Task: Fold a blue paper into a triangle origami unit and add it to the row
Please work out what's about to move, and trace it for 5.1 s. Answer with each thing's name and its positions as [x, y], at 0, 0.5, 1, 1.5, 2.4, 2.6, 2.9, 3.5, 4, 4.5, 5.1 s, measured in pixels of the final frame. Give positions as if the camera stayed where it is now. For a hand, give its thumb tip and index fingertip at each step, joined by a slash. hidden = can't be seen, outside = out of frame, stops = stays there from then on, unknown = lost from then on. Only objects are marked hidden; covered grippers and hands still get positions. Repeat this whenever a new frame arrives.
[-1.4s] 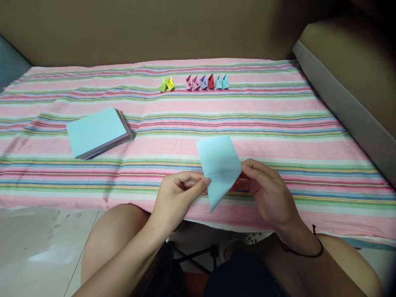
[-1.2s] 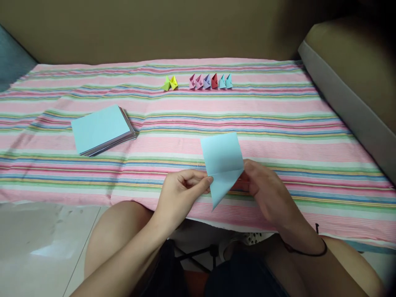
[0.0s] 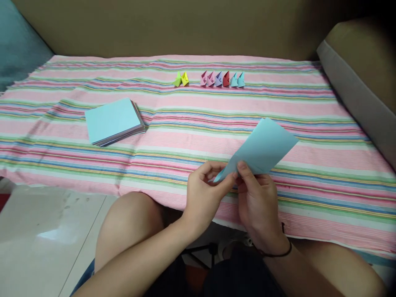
light blue folded paper: [260, 149] [269, 149] [279, 145] [283, 188] [354, 237] [360, 229] [360, 222] [284, 135] [246, 155] [240, 150] [234, 154]
left hand: [239, 174]/[234, 170] [237, 170]/[228, 166] [236, 166]/[224, 160] [254, 194]/[262, 194] [272, 252]/[250, 264] [273, 255]/[260, 262] [269, 242]/[263, 251] [235, 177]/[238, 177] [240, 180]/[232, 182] [234, 172]/[226, 177] [231, 174]/[225, 179]
right hand: [241, 163]/[241, 164] [251, 158]/[250, 156] [260, 153]/[257, 153] [262, 176]/[265, 184] [311, 230]/[276, 217] [308, 221]/[273, 208] [309, 213]/[269, 202] [259, 152]/[258, 153] [235, 171]/[235, 171] [228, 176]/[230, 176] [241, 164]/[244, 184]

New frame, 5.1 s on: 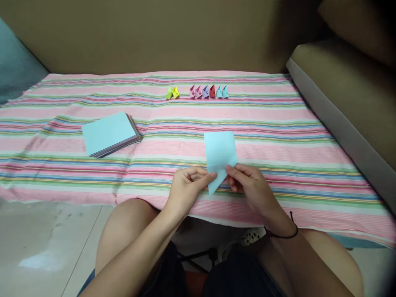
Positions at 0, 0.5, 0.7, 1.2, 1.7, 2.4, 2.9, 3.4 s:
light blue folded paper: [220, 158] [219, 158] [219, 160] [211, 177] [211, 177] [211, 178] [211, 177] [205, 181]
left hand: [218, 174]/[214, 180] [219, 174]/[212, 180] [218, 173]/[212, 183] [211, 173]/[220, 165] [211, 175]/[220, 167] [211, 175]/[219, 167] [213, 179]/[221, 167] [210, 175]/[214, 169]
right hand: [226, 166]/[231, 183] [231, 162]/[231, 179] [231, 161]/[233, 178] [217, 169]/[222, 172] [220, 166]/[222, 170] [218, 190]/[221, 195] [223, 183]/[224, 185] [217, 195]/[219, 187]

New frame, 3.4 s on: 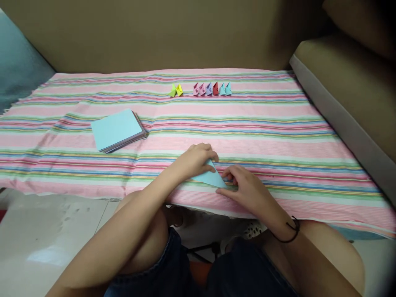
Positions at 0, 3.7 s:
light blue folded paper: [209, 175] [215, 169]
right hand: [220, 187]/[223, 180] [238, 162]/[228, 162]

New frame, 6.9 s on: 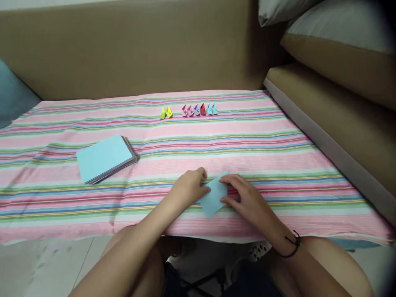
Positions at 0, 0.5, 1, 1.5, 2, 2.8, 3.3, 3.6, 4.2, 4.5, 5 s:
light blue folded paper: [213, 196] [216, 195] [214, 192] [223, 182] [223, 197] [221, 191] [221, 191] [221, 189] [216, 192] stops
left hand: [208, 189]/[207, 181] [210, 207]/[217, 199] [221, 204]/[219, 203] [220, 201]/[216, 192] [206, 197]/[218, 188] [218, 195]/[217, 199] [216, 196]/[218, 191] [219, 195]/[221, 186] [232, 223]/[231, 203] [235, 227]/[233, 207] [234, 226]/[233, 206]
right hand: [223, 195]/[218, 184] [223, 193]/[218, 183] [231, 200]/[220, 188] [236, 184]/[235, 183] [242, 193]/[235, 198] [232, 191]/[230, 188] stops

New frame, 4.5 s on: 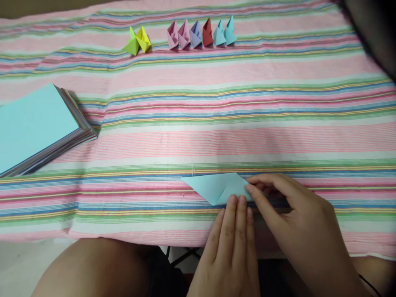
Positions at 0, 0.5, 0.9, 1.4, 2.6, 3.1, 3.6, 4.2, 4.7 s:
left hand: [253, 246]/[250, 212] [252, 245]/[250, 210] [253, 245]/[249, 211] [251, 246]/[249, 210] [223, 211]/[220, 208] [217, 201]/[214, 205] [213, 197]/[214, 209] [216, 208]/[212, 202] [219, 199]/[212, 198]
right hand: [253, 188]/[249, 185] [252, 188]/[246, 183] [254, 190]/[239, 180] [255, 190]/[239, 179] [251, 189]/[240, 181] [245, 183]/[248, 192] [243, 183]/[248, 189] stops

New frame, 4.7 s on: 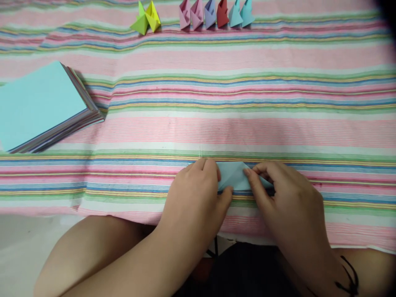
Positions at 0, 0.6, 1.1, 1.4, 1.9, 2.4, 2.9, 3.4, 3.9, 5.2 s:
light blue folded paper: [231, 176] [231, 176] [235, 175] [235, 174] [242, 177] [238, 174] [238, 173] [239, 173] [238, 175] [229, 187]
left hand: [223, 186]/[217, 184] [221, 182]/[219, 185] [219, 184]/[232, 183] [223, 184]/[243, 179] [223, 183]/[243, 173] [219, 180]/[239, 175] [219, 179]/[240, 171] [219, 179]/[239, 167] [220, 180]/[237, 168] [229, 178]/[233, 176]
right hand: [249, 171]/[252, 178] [249, 171]/[251, 177] [249, 171]/[252, 177] [247, 171]/[251, 177] [254, 207]/[236, 187] [252, 206]/[240, 184] [281, 208]/[273, 183] [270, 205]/[262, 179] [265, 208]/[254, 183] [258, 187]/[243, 184]

